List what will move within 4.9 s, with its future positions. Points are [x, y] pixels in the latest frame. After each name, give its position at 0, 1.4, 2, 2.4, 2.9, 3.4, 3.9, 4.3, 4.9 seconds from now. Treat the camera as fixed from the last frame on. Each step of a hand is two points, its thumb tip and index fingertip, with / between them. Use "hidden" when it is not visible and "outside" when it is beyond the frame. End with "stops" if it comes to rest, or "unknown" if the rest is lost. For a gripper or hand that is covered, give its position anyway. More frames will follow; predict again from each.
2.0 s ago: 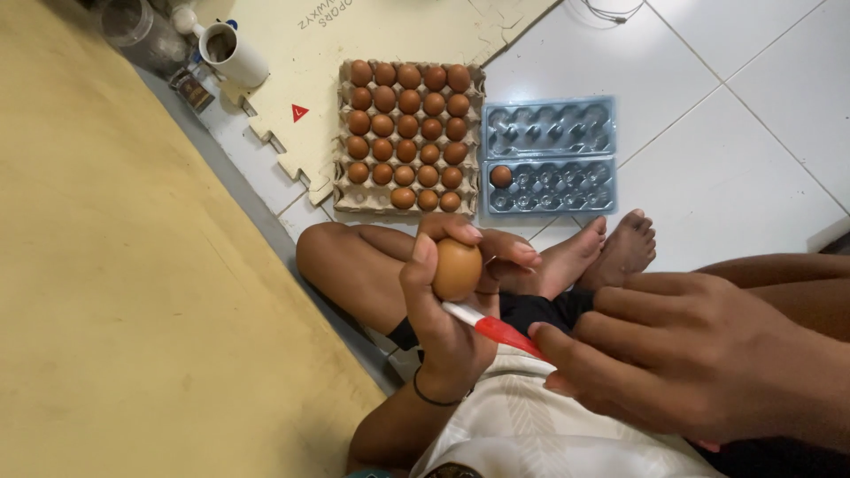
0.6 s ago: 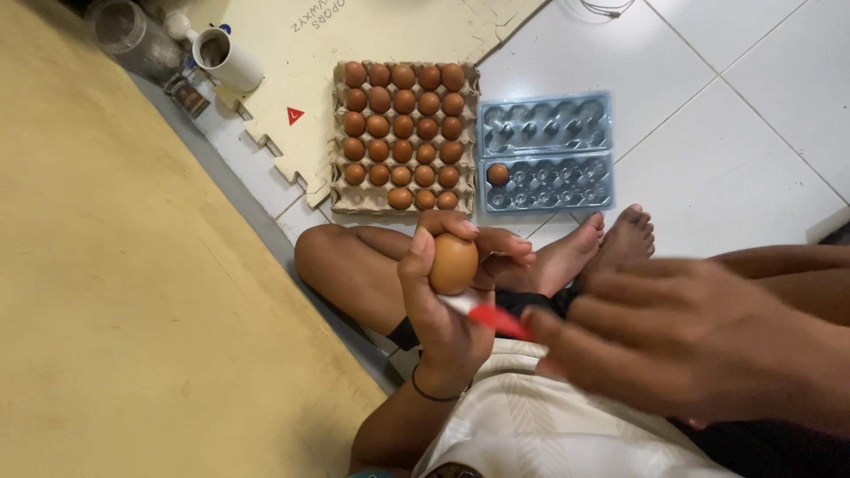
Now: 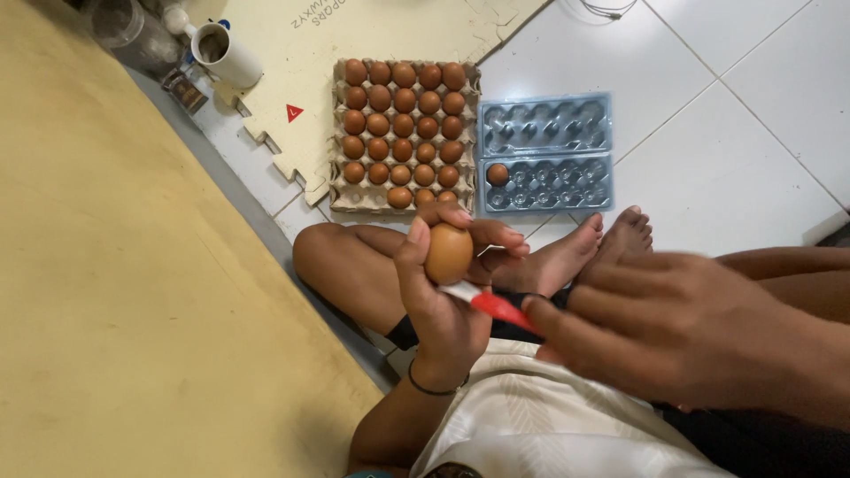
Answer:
red brush with white bristles: [514, 315] [512, 313] [521, 284] [516, 307] [521, 290] [523, 313] [529, 263] [524, 287] [526, 283]
brown egg: [449, 254] [456, 247] [467, 242] [464, 242] [465, 240] [469, 229] [479, 233] [482, 230] [486, 227]
left hand: [418, 229]/[461, 223] [426, 219]/[466, 215] [436, 218]/[475, 216] [438, 216]/[475, 214] [433, 218]/[473, 216] [443, 206]/[478, 202] [453, 206]/[489, 205] [452, 204]/[493, 207] [463, 202]/[497, 203]
right hand: [564, 359]/[554, 322] [572, 351]/[564, 327] [568, 325]/[556, 281] [582, 348]/[558, 320] [577, 334]/[546, 284] [592, 356]/[563, 325] [583, 312]/[560, 261] [578, 328]/[564, 290] [588, 337]/[553, 283]

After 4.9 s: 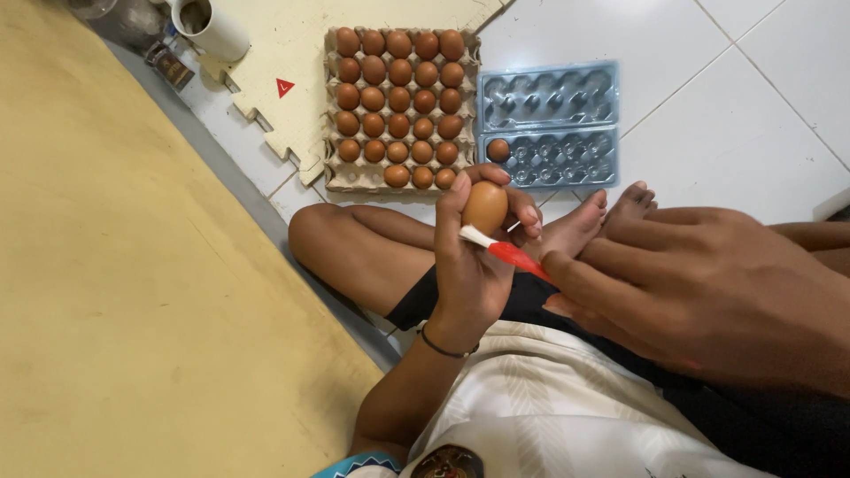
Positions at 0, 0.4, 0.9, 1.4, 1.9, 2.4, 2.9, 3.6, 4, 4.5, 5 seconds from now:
red brush with white bristles: [527, 264] [529, 273] [534, 278] [526, 297] [526, 302] [536, 345] [532, 358] [533, 342] [534, 336] [546, 289] [552, 242]
brown egg: [485, 208] [489, 202] [494, 190] [498, 186] [488, 179] [479, 184] [506, 162] [527, 147] stops
brown egg: [397, 175] [397, 175] [397, 175] [397, 175] [397, 175] [397, 175] [397, 175] [397, 175] [394, 168] [426, 152] [498, 200]
left hand: [461, 180]/[497, 181] [465, 176]/[502, 180] [478, 167]/[508, 169] [487, 165]/[513, 166] [477, 167]/[496, 167] [471, 171]/[486, 175] [525, 171]/[511, 148] [465, 149]/[456, 135] [414, 168]/[378, 153] [415, 160]/[412, 143] [468, 191]/[487, 171]
right hand: [591, 319]/[556, 264] [600, 321]/[582, 291] [589, 333]/[589, 298] [580, 353]/[555, 296] [581, 362]/[559, 304] [598, 370]/[578, 345] [576, 402]/[577, 365] [586, 387]/[580, 353] [592, 379]/[570, 347] [638, 321]/[576, 295] [618, 291]/[605, 253]

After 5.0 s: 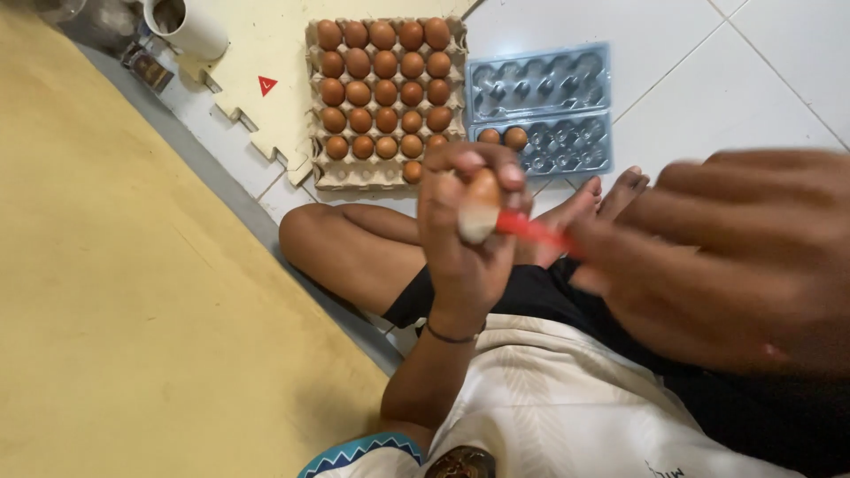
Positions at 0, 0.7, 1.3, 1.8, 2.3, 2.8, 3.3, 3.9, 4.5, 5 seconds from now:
red brush with white bristles: [545, 235] [525, 257] [519, 272] [526, 248] [539, 218] [517, 281] [541, 212] [523, 256] [527, 238] [519, 262]
brown egg: [481, 198] [458, 213] [473, 211] [465, 198] [473, 211] [468, 209] [469, 207] [472, 206] [475, 209] [480, 203]
left hand: [456, 187]/[475, 166] [429, 187]/[447, 179] [445, 186]/[469, 182] [432, 188]/[433, 149] [444, 189]/[476, 160] [440, 190]/[466, 175] [438, 189]/[465, 167] [443, 189]/[469, 174] [447, 190]/[475, 174] [453, 185]/[474, 172]
right hand: [613, 283]/[598, 245] [564, 300]/[561, 251] [574, 316]/[570, 276] [575, 294]/[568, 245] [611, 268]/[569, 220] [572, 323]/[573, 295] [607, 254]/[572, 215] [583, 293]/[570, 260] [585, 284]/[570, 246] [581, 310]/[570, 272]

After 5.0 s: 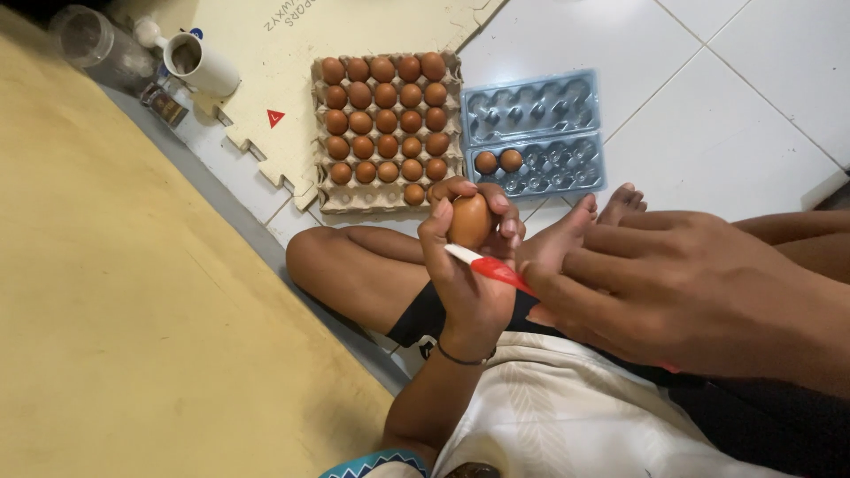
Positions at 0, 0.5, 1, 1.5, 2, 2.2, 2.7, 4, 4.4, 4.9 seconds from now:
red brush with white bristles: [511, 278] [520, 251] [521, 268] [524, 272] [524, 285] [525, 285] [523, 287] [531, 233] [532, 243] [524, 278]
brown egg: [469, 222] [474, 218] [482, 215] [487, 212] [497, 213] [494, 214] [492, 221] [479, 228] [481, 227] [486, 225]
left hand: [446, 206]/[465, 193] [448, 205]/[470, 191] [460, 199]/[481, 191] [467, 198]/[488, 187] [483, 195]/[499, 189] [478, 197]/[496, 189] [475, 202]/[494, 194] [460, 207]/[481, 194] [462, 205]/[482, 197] [465, 209]/[489, 198]
right hand: [572, 323]/[560, 286] [569, 297]/[553, 250] [566, 319]/[569, 267] [574, 318]/[570, 283] [585, 332]/[576, 297] [597, 328]/[575, 298] [597, 331]/[563, 296] [585, 276]/[563, 238] [577, 289]/[561, 248] [568, 322]/[567, 284]

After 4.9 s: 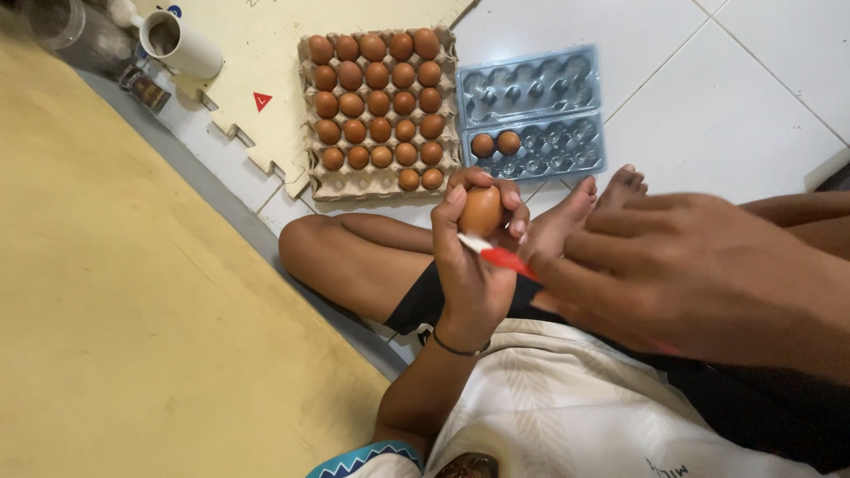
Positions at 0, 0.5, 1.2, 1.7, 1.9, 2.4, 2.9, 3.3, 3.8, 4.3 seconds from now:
red brush with white bristles: [519, 266] [519, 264] [526, 267] [531, 270] [530, 269] [536, 266] [545, 256] [566, 253] [562, 256] [573, 248]
brown egg: [479, 211] [491, 210] [492, 207] [492, 206] [492, 205] [491, 203] [494, 200] [493, 197] stops
left hand: [457, 195]/[482, 183] [475, 190]/[494, 185] [478, 188]/[495, 183] [477, 188]/[496, 180] [477, 188]/[495, 181] [477, 185]/[493, 179] [480, 182]/[497, 177] [480, 180]/[498, 175] [478, 179]/[496, 175] [475, 181]/[490, 175]
right hand: [565, 312]/[563, 271] [576, 313]/[562, 273] [573, 312]/[576, 277] [608, 301]/[586, 283] [616, 301]/[585, 281] [609, 306]/[584, 276] [633, 309]/[575, 271] [637, 306]/[560, 261] [631, 315]/[560, 266] [613, 323]/[573, 259]

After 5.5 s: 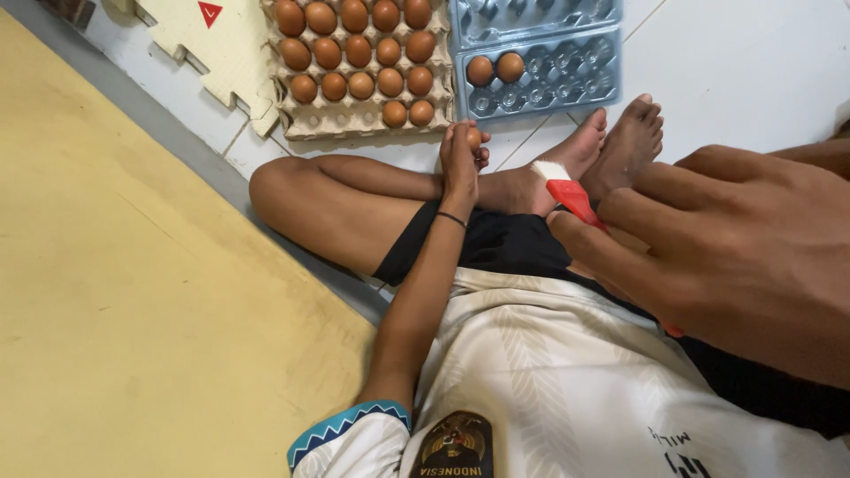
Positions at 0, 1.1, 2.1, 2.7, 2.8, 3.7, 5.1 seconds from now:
red brush with white bristles: [580, 207] [521, 226] [517, 237] [408, 216] [439, 194] [490, 269] [522, 179]
brown egg: [471, 137] [437, 160] [436, 190] [272, 212] [305, 200] [410, 183] [414, 171]
left hand: [463, 125]/[472, 123] [406, 139]/[443, 121] [399, 168]/[442, 152] [219, 195]/[251, 162] [265, 183]/[286, 148] [380, 161]/[410, 154] [384, 149]/[406, 135]
right hand: [641, 300]/[569, 225] [620, 283]/[524, 249] [583, 272]/[571, 241] [479, 284]/[467, 227] [512, 252]/[495, 211] [570, 340]/[536, 291] [551, 247]/[585, 227]

